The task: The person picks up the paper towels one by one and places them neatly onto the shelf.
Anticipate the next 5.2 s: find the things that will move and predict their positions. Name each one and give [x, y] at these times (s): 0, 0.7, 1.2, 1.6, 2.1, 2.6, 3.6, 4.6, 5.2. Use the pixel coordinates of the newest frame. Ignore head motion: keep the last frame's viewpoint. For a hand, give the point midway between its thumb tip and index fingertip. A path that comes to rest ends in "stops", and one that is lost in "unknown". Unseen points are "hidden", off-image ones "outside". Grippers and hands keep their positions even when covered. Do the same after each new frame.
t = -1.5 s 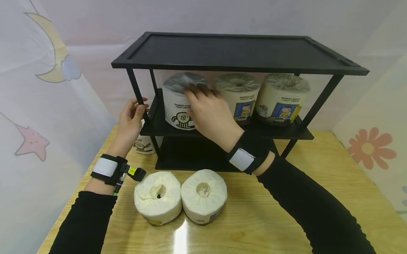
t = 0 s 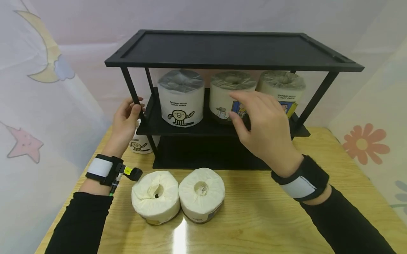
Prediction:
cream wrapped paper roll with cartoon print: [202, 195] [202, 195] [202, 195] [202, 195] [202, 195] [202, 195] [202, 195] [202, 194] [212, 194]

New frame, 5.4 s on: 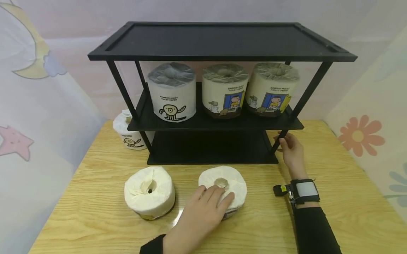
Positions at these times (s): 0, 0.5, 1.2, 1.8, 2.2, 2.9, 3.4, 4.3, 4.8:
cream wrapped paper roll with cartoon print: [223, 191] [245, 182] [251, 161] [249, 152] [249, 147] [248, 143] [248, 139] stops
left hand: [230, 197] [254, 187] [260, 163] [258, 151] [255, 148] [254, 144] [256, 139] [256, 142] [262, 150]

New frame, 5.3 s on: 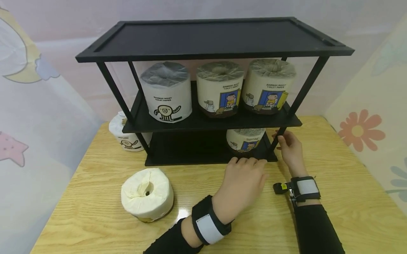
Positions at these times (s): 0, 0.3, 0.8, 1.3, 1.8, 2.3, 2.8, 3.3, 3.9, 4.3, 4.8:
cream wrapped paper roll with cartoon print: [148, 195] [148, 195] [148, 195] [148, 195] [148, 195] [148, 195] [147, 194] [148, 195] [149, 194] [155, 193] [168, 189]
left hand: [271, 171] [271, 184] [271, 209] [255, 228] [211, 219] [171, 210] [154, 206] [149, 203] [152, 200] [163, 199] [177, 194]

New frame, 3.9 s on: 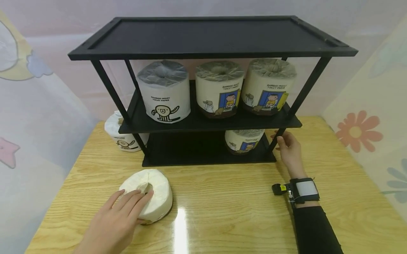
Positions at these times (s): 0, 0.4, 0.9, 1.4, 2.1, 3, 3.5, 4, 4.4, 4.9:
cream wrapped paper roll with cartoon print: [146, 196] [152, 195] [166, 191] [184, 185] [196, 161] [202, 151] [201, 148] [204, 144] [207, 141] [210, 139]
left hand: [149, 203] [161, 203] [175, 197] [191, 193] [204, 166] [209, 152] [210, 150] [213, 146] [217, 143] [220, 141]

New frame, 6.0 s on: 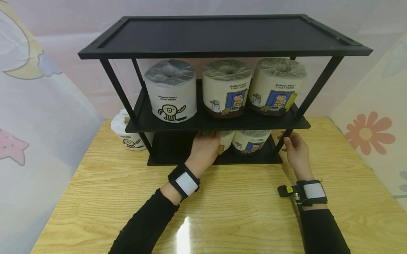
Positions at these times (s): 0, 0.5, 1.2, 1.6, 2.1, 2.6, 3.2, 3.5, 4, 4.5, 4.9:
left hand: [226, 138] [225, 138] [215, 143] [201, 145] [179, 144] [161, 148] [129, 143] [123, 137] [131, 133] [138, 132] [141, 133]

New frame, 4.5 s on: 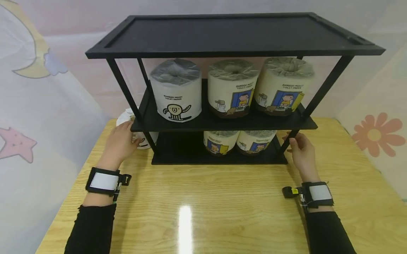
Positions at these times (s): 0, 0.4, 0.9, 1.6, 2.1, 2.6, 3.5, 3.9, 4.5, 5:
white wrapped paper roll with dog drawing: [135, 130] [136, 130] [135, 130] [134, 130] [132, 133] [125, 141] [128, 159] [136, 164] [160, 159] [171, 157]
left hand: [142, 131] [145, 132] [145, 130] [143, 133] [141, 135] [136, 142] [137, 163] [145, 168] [166, 166] [177, 163]

